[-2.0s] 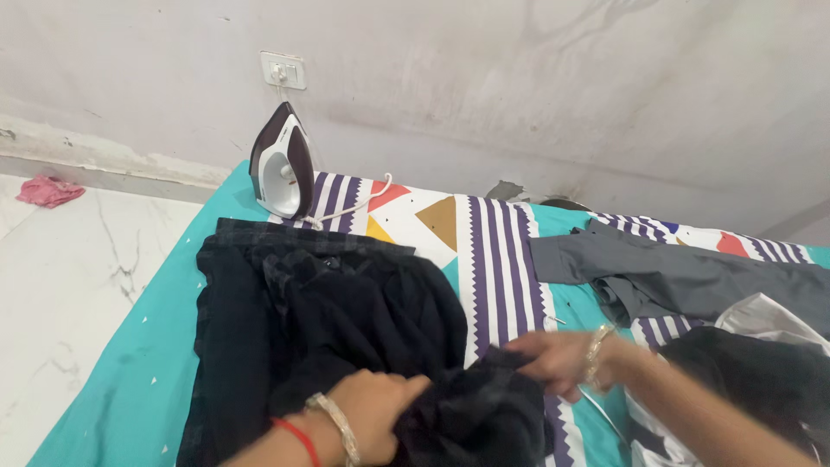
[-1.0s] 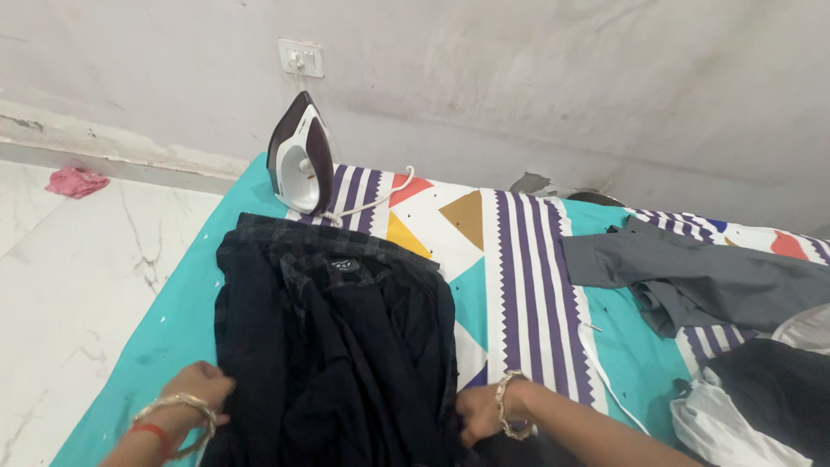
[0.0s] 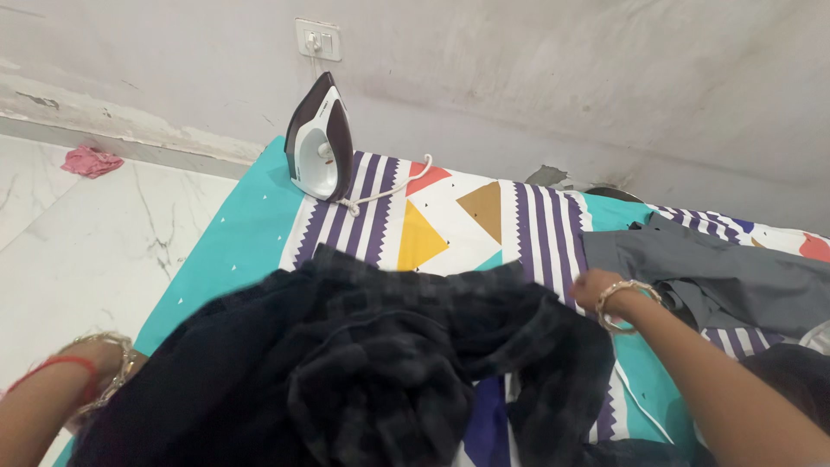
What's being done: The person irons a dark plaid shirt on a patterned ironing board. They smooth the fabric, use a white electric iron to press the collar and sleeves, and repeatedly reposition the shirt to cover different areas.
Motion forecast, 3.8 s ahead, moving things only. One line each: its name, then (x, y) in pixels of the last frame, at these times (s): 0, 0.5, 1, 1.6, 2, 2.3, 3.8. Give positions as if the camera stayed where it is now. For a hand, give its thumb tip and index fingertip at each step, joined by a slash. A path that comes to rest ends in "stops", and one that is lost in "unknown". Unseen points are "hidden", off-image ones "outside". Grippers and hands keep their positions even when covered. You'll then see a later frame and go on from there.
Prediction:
dark plaid shirt: (363, 376) (389, 352) (375, 299) (373, 293) (369, 291) (370, 292) (403, 346)
left hand: (174, 367)/(171, 376) (330, 269)/(294, 256) (298, 234)/(282, 222) (297, 222)/(280, 218) (335, 238)/(336, 223) (366, 256)/(364, 226) (370, 200)/(401, 199)
right hand: (578, 289)/(575, 290) (495, 270)/(515, 267) (469, 225)/(481, 222) (461, 225)/(474, 222) (425, 236)/(415, 216) (377, 252)/(389, 223) (455, 325)/(423, 340)

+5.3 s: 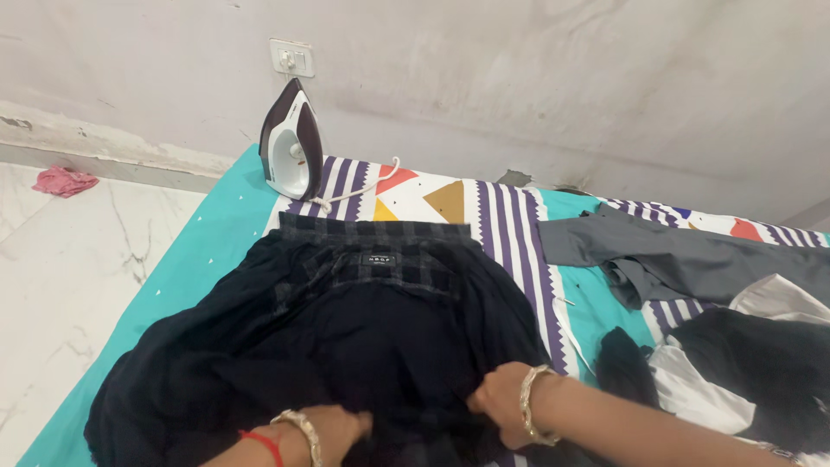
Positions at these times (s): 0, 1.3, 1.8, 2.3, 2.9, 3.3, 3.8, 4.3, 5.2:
dark plaid shirt: (350, 357) (357, 294) (352, 303) (352, 301) (351, 298) (348, 295) (349, 304) (334, 325) (334, 325)
white and maroon electric iron: (290, 144) (290, 144) (290, 144) (290, 144) (290, 144) (290, 144) (290, 144) (264, 131) (383, 223)
left hand: outside/(365, 408) (270, 231)/(258, 230) (261, 232)/(251, 231) (266, 232)/(254, 233) (263, 232)/(254, 233) (329, 254)/(352, 221) (296, 254)/(286, 223) (246, 263)/(221, 226) (251, 270)/(221, 228)
right hand: (516, 433)/(484, 411) (437, 224)/(436, 207) (404, 234)/(405, 231) (395, 228)/(389, 216) (371, 224)/(379, 219) (367, 236)/(361, 219) (398, 253)/(432, 223) (278, 171)/(304, 161) (393, 229)/(403, 210)

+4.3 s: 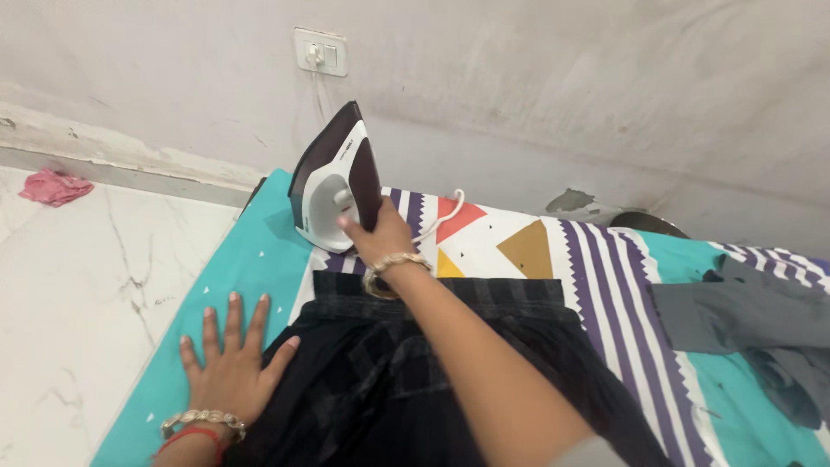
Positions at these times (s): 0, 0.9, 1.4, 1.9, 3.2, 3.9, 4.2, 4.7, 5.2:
white and maroon electric iron: (335, 182) (504, 315) (382, 284) (538, 299) (491, 304) (418, 304) (390, 296) (552, 315) (416, 294)
left hand: (295, 344)/(264, 292) (300, 348)/(263, 293) (303, 341)/(266, 290) (295, 346)/(300, 294) (300, 338)/(254, 303) stops
right hand: (341, 223)/(369, 205) (492, 303)/(502, 274) (361, 274)/(372, 248) (519, 293)/(521, 259) (475, 297)/(487, 268) (404, 292)/(418, 262) (367, 287)/(382, 255) (538, 302)/(548, 273) (398, 284)/(411, 257)

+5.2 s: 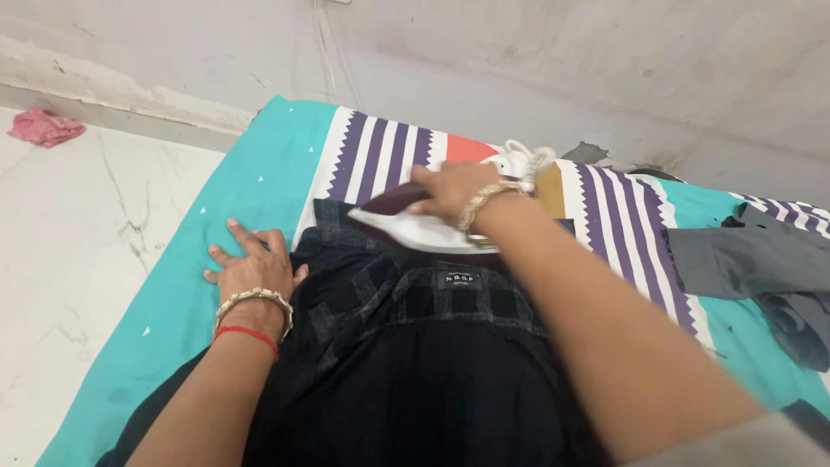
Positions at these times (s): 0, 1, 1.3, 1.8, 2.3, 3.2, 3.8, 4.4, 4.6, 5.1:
white and maroon electric iron: (428, 222) (567, 248) (449, 233) (383, 222) (559, 246) (365, 211) (556, 246) (383, 220) (376, 218) (497, 239)
right hand: (411, 212)/(423, 187) (555, 238)/(561, 215) (433, 222)/(446, 196) (364, 213)/(376, 184) (552, 238)/(558, 212) (344, 202)/(357, 170) (545, 238)/(555, 213) (367, 211)/(378, 182) (350, 207)/(362, 177) (485, 230)/(496, 202)

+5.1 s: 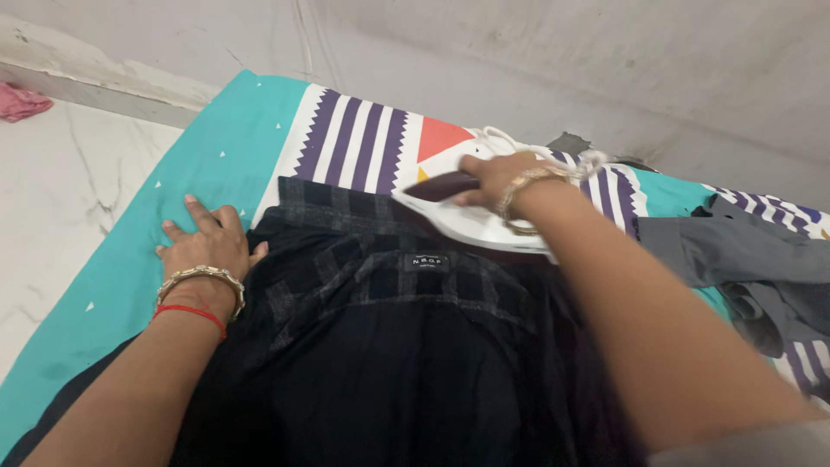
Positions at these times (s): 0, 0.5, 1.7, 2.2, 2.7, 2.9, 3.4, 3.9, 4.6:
white and maroon electric iron: (469, 214) (471, 215) (541, 222) (392, 196) (366, 189) (482, 206) (482, 217) (345, 202) (521, 218)
left hand: (265, 246)/(213, 216) (239, 225)/(219, 188) (228, 233)/(209, 192) (234, 234)/(213, 191) (229, 234)/(210, 192) (225, 235)/(207, 191) (228, 234)/(208, 190) (228, 237)/(206, 191) (225, 241)/(201, 195)
right hand: (456, 205)/(469, 177) (457, 201)/(467, 175) (527, 211)/(536, 192) (373, 187)/(383, 163) (339, 177)/(349, 156) (459, 193)/(470, 169) (466, 208)/(474, 183) (321, 187)/(336, 162) (501, 206)/(510, 184)

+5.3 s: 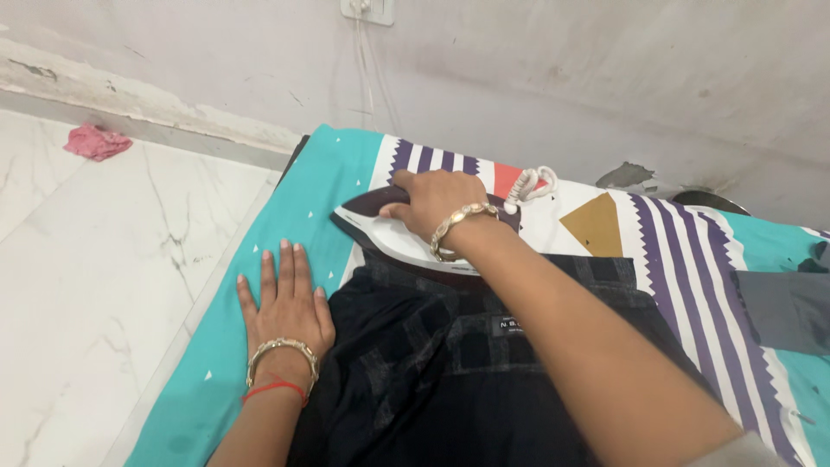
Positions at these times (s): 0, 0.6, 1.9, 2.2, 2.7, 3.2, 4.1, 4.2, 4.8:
dark plaid shirt: (480, 387) (480, 387) (543, 415) outside outside outside outside outside (513, 196)
white and maroon electric iron: (418, 233) (388, 110) (440, 151) (440, 151) hidden hidden hidden hidden hidden
left hand: (317, 291)/(295, 245) (319, 293)/(298, 247) (392, 294)/(351, 216) (655, 300)/(627, 230) outside (332, 212)/(261, 144) unknown
right hand: (380, 209)/(397, 179) (406, 132)/(426, 117) (539, 275)/(552, 244) (639, 287)/(662, 221) outside/(788, 220) (794, 106)/(824, 87) (825, 443)/(709, 339) outside/(748, 285) outside/(806, 61)

